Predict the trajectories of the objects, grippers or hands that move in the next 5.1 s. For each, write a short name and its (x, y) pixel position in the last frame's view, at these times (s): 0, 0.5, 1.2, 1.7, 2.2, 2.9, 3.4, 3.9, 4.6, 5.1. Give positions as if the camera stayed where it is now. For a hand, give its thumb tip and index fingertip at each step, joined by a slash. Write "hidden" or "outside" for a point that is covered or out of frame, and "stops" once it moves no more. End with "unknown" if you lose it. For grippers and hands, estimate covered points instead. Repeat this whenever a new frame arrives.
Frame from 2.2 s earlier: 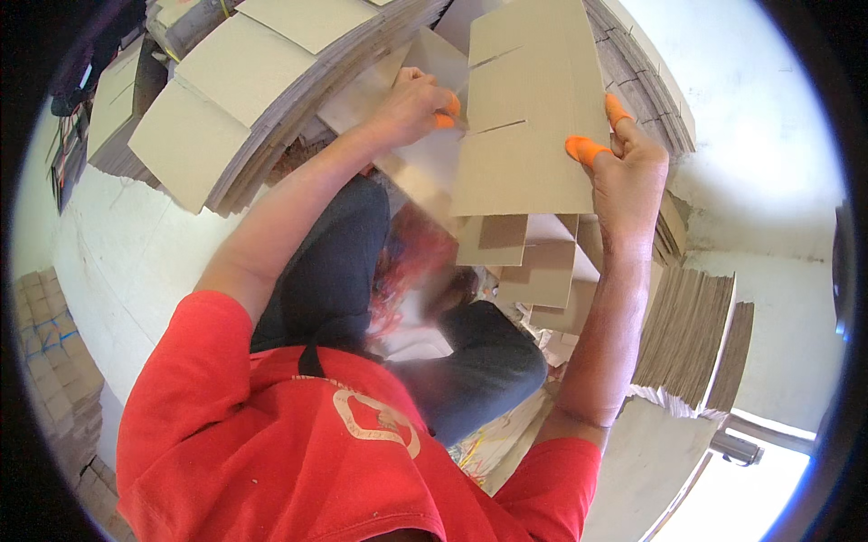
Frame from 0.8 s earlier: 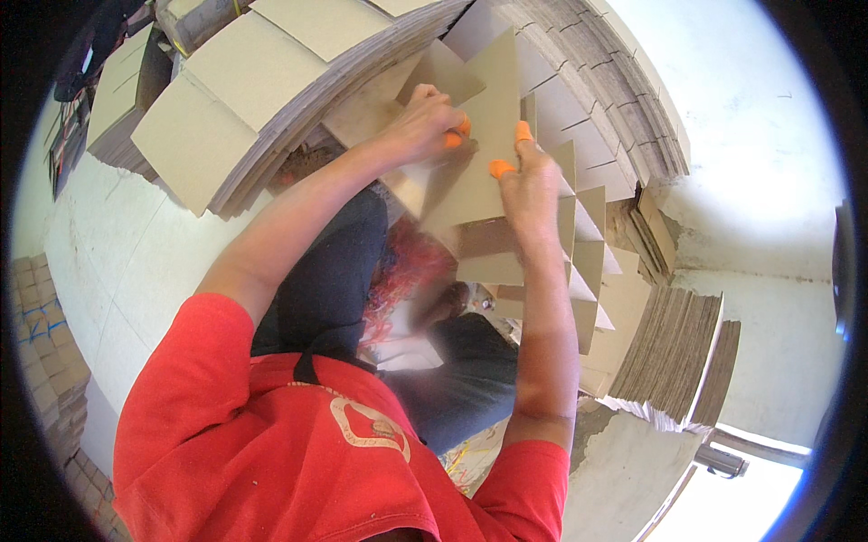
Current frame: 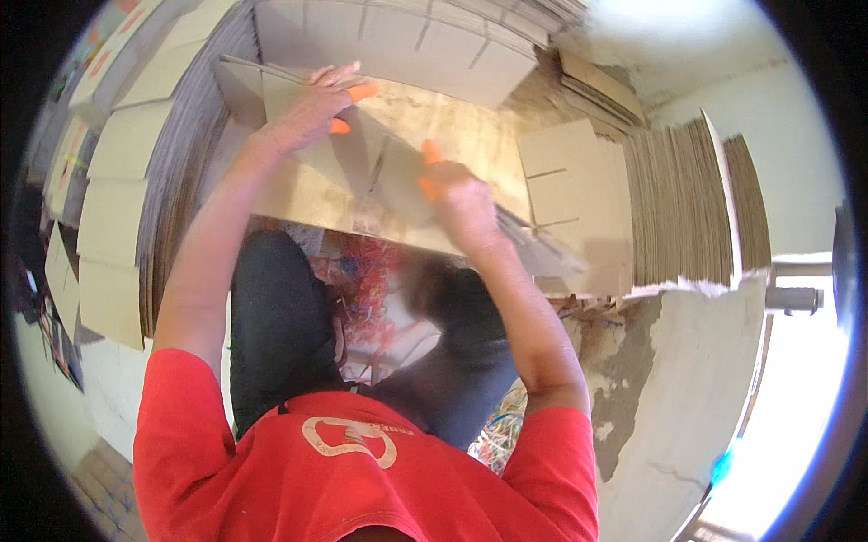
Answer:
cardboard divider grid: (393, 169) outside hidden hidden hidden hidden hidden hidden hidden hidden
short slotted cardboard sheet: (576, 196) (576, 196) (587, 207) (620, 97) (605, 81) (567, 60) (569, 71) (544, 79) (558, 88) (557, 73)
long slotted cardboard strip: (393, 47) (393, 47) (393, 47) (393, 47) (408, 51) (382, 62) (387, 53) (407, 74) (447, 127) (456, 136)
long slotted cardboard strip: hidden hidden hidden hidden hidden hidden (442, 28) (442, 28) (442, 28) (410, 41)
left hand: (340, 125)/(368, 91) outside (178, 121)/(158, 131) (420, 52)/(430, 23) (445, 34)/(456, 23) (459, 71)/(461, 74) (460, 71)/(467, 73) (481, 88)/(484, 89) (476, 55)/(480, 32) (448, 36)/(459, 28)
right hand: (430, 180)/(428, 145) (606, 203)/(639, 180) (627, 239)/(644, 234) (611, 163)/(632, 165) (590, 147)/(613, 143) (567, 134)/(602, 117) (561, 137)/(596, 120) (547, 140)/(576, 114) (536, 156)/(567, 128) (532, 156)/(560, 134)

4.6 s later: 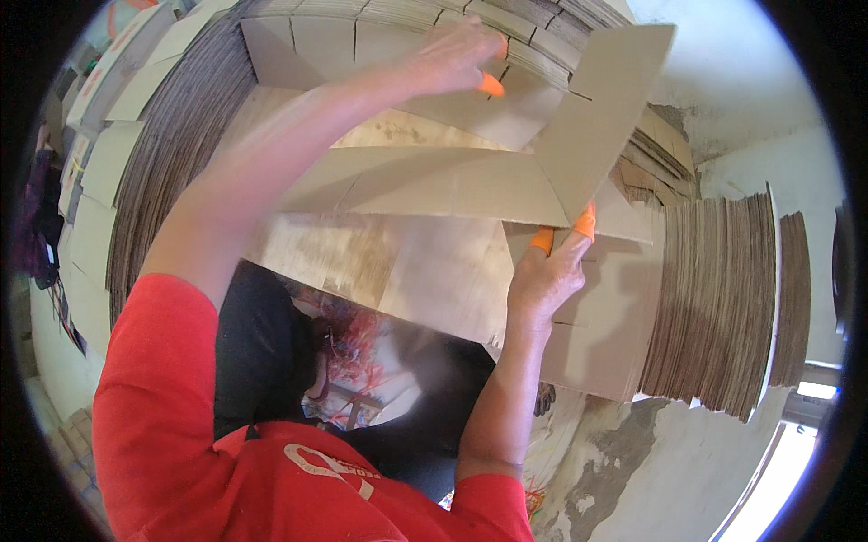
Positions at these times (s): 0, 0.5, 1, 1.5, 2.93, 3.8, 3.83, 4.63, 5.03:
short slotted cardboard sheet: (590, 142) (589, 122) (572, 121) (565, 123) (527, 280) stops
long slotted cardboard strip: (434, 183) (440, 201) (427, 209) (424, 216) (387, 249) (343, 238) stops
long slotted cardboard strip: (387, 57) (398, 65) (392, 65) (383, 73) (351, 160) stops
short slotted cardboard sheet: (610, 312) (610, 312) (610, 312) (610, 312) (607, 304) (524, 286) (518, 283) (455, 241) (447, 226)
left hand: (489, 84)/(496, 54) (465, 56)/(479, 47) (473, 54)/(483, 50) (454, 85)/(469, 77) (326, 248)/(339, 199) (380, 249)/(387, 235) (380, 249)/(387, 235) (388, 241)/(393, 229) (391, 240)/(396, 225)
right hand: (548, 230)/(594, 200) (540, 232)/(581, 210) (526, 234)/(571, 205) (526, 242)/(577, 208) (618, 341)/(650, 335) (609, 326)/(672, 252) (603, 322)/(662, 248) (514, 279)/(535, 210) (505, 270)/(521, 204)

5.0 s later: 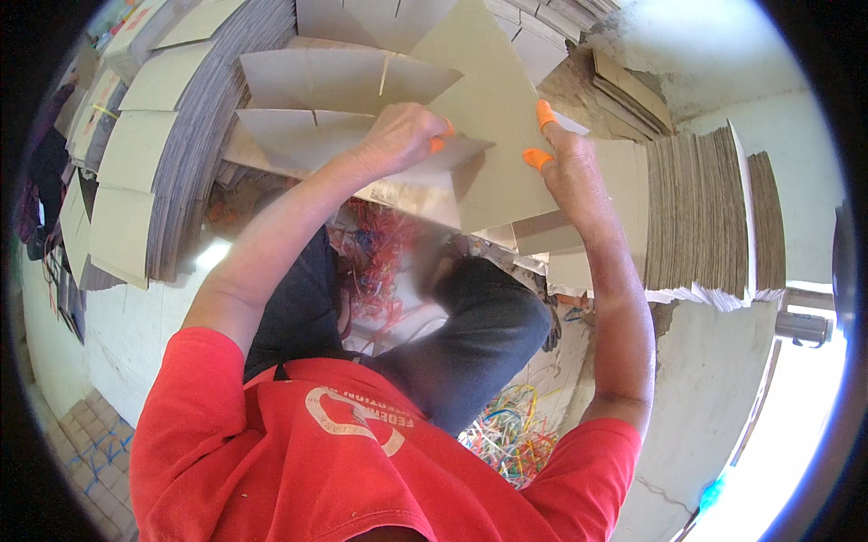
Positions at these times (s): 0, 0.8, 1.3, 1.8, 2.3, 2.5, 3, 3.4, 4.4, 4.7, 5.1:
long slotted cardboard strip: (387, 152) (436, 162) (431, 163) (420, 163) (389, 165) (385, 166) (374, 161) (386, 161) (439, 159) stops
short slotted cardboard sheet: (491, 122) (482, 152) stops
short slotted cardboard sheet: (617, 210) (606, 207) (612, 206) (688, 169) (475, 91) (453, 96) (432, 102) (412, 112) (404, 132) stops
short slotted cardboard sheet: hidden hidden hidden (602, 208) (602, 208) (602, 208) (602, 208) (602, 208) (607, 204) (673, 180) (634, 178)
left hand: (437, 144)/(441, 133) (410, 153)/(419, 125) (401, 152)/(407, 128) (386, 142)/(391, 119) (392, 141)/(394, 129) (392, 139)/(393, 131) (395, 137)/(397, 131) (396, 135)/(397, 126) (346, 139)/(352, 104) (327, 133)/(331, 100) (327, 131)/(326, 98)
right hand: (534, 156)/(542, 108) (614, 258)/(640, 250) (643, 252)/(650, 254) (701, 227)/(700, 231) (548, 140)/(578, 72) (520, 136)/(545, 69) (490, 135)/(505, 72) (445, 119)/(443, 64) (634, 251)/(650, 247) (676, 224)/(690, 239) (670, 230)/(666, 237)

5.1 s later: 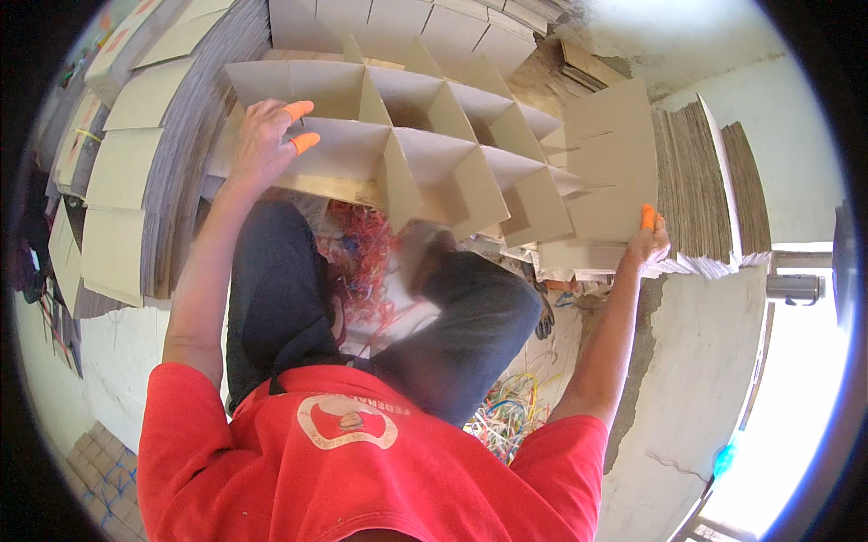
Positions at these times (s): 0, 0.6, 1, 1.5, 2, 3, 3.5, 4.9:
short slotted cardboard sheet: (522, 160) (522, 160) (522, 160) hidden hidden (513, 134) hidden hidden
long slotted cardboard strip: (420, 153) (394, 155) (324, 151) (308, 158) (302, 157) (381, 144) (410, 138) hidden
long slotted cardboard strip: (400, 98) (400, 98) (400, 98) (400, 98) (400, 98) (401, 96) (416, 130) hidden
short slotted cardboard sheet: (610, 160) (580, 66) (315, 58) (271, 62) (264, 90) (292, 126) hidden hidden
left hand: (311, 137)/(308, 105) (283, 127)/(279, 107) (285, 128)/(284, 117) (294, 127)/(290, 118) (295, 129)/(293, 118) (321, 133)/(337, 67) (349, 82)/(368, 67) (400, 240)/(426, 212)
right hand: (650, 206)/(648, 214) (635, 150)/(659, 124) (417, 95)/(452, 21) (383, 99)/(396, 27) (362, 119)/(363, 50) (483, 90)/(514, 70) (447, 153)/(456, 139) (513, 312)/(364, 175)

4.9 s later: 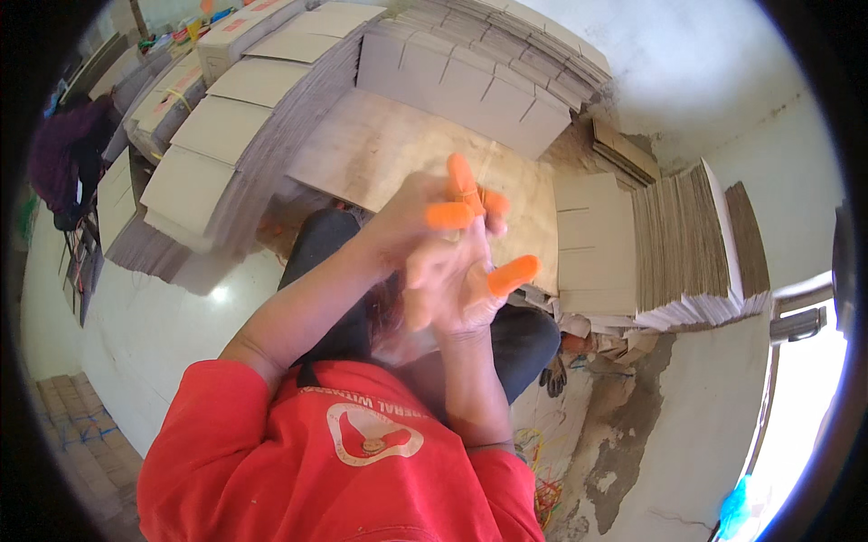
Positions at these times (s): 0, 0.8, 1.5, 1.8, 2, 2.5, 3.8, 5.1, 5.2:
short slotted cardboard sheet: (597, 244) (595, 240) (664, 185) (613, 129) (622, 129) (609, 120) (564, 122) (577, 120) (578, 119)
long slotted cardboard strip: (461, 92) (461, 92) (461, 92) (461, 92) (461, 92) (466, 94) (474, 121) (503, 167) (503, 166)
long slotted cardboard strip: hidden hidden hidden hidden hidden hidden (485, 83) (465, 89) (465, 88)
left hand: (480, 212)/(494, 206) (366, 244)/(367, 224) (384, 229)/(384, 213) (471, 131)/(474, 106) (497, 103)/(505, 85) (508, 88)/(512, 84) (540, 145)/(544, 142) (501, 89)/(508, 84) (504, 90)/(509, 87)
right hand: (553, 261)/(459, 172) (603, 264)/(633, 257) (653, 235)/(670, 236) (615, 182)/(645, 172) (616, 179)/(647, 171) (604, 172)/(633, 159) (577, 172)/(595, 144) (572, 182)/(595, 147) (575, 183)/(598, 148)

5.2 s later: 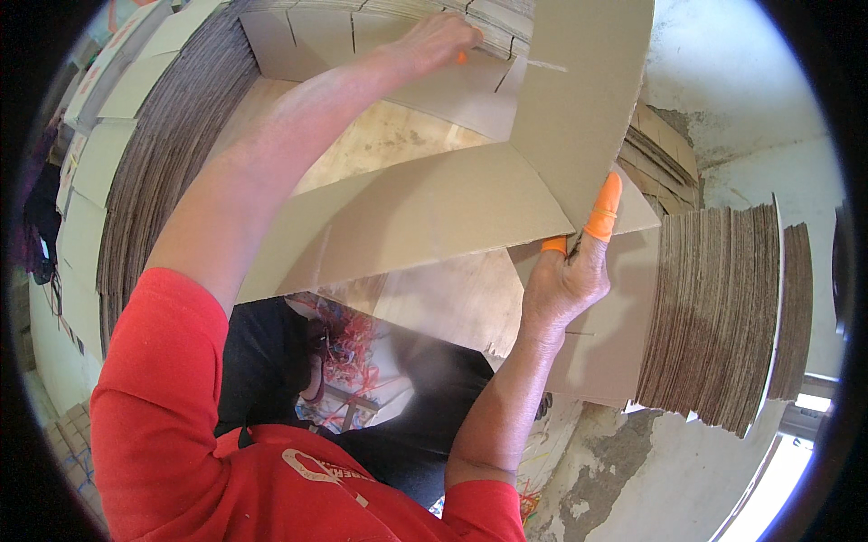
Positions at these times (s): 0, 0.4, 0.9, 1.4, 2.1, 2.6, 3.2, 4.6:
short slotted cardboard sheet: (579, 108) (582, 117) (576, 123) (572, 178) (557, 240) (544, 271) (521, 272) (520, 282)
long slotted cardboard strip: (427, 210) (433, 211) (429, 220) (420, 244) (398, 300) (390, 306) (398, 311) (371, 255)
long slotted cardboard strip: (387, 57) (389, 61) (383, 68) (405, 75) (351, 140) (344, 147) (349, 159) (366, 188)
left hand: (456, 49)/(464, 44) (463, 48)/(477, 40) (457, 75)/(467, 64) (482, 75)/(488, 79) (458, 137)/(467, 137) (459, 145)/(463, 146) (447, 160)/(451, 155) (309, 251)/(324, 237)
right hand: (561, 235)/(613, 181) (566, 243)/(612, 184) (562, 251)/(609, 190) (549, 259)/(606, 202) (559, 316)/(602, 250) (556, 330)/(598, 260) (554, 320)/(580, 250) (567, 292)/(603, 258)

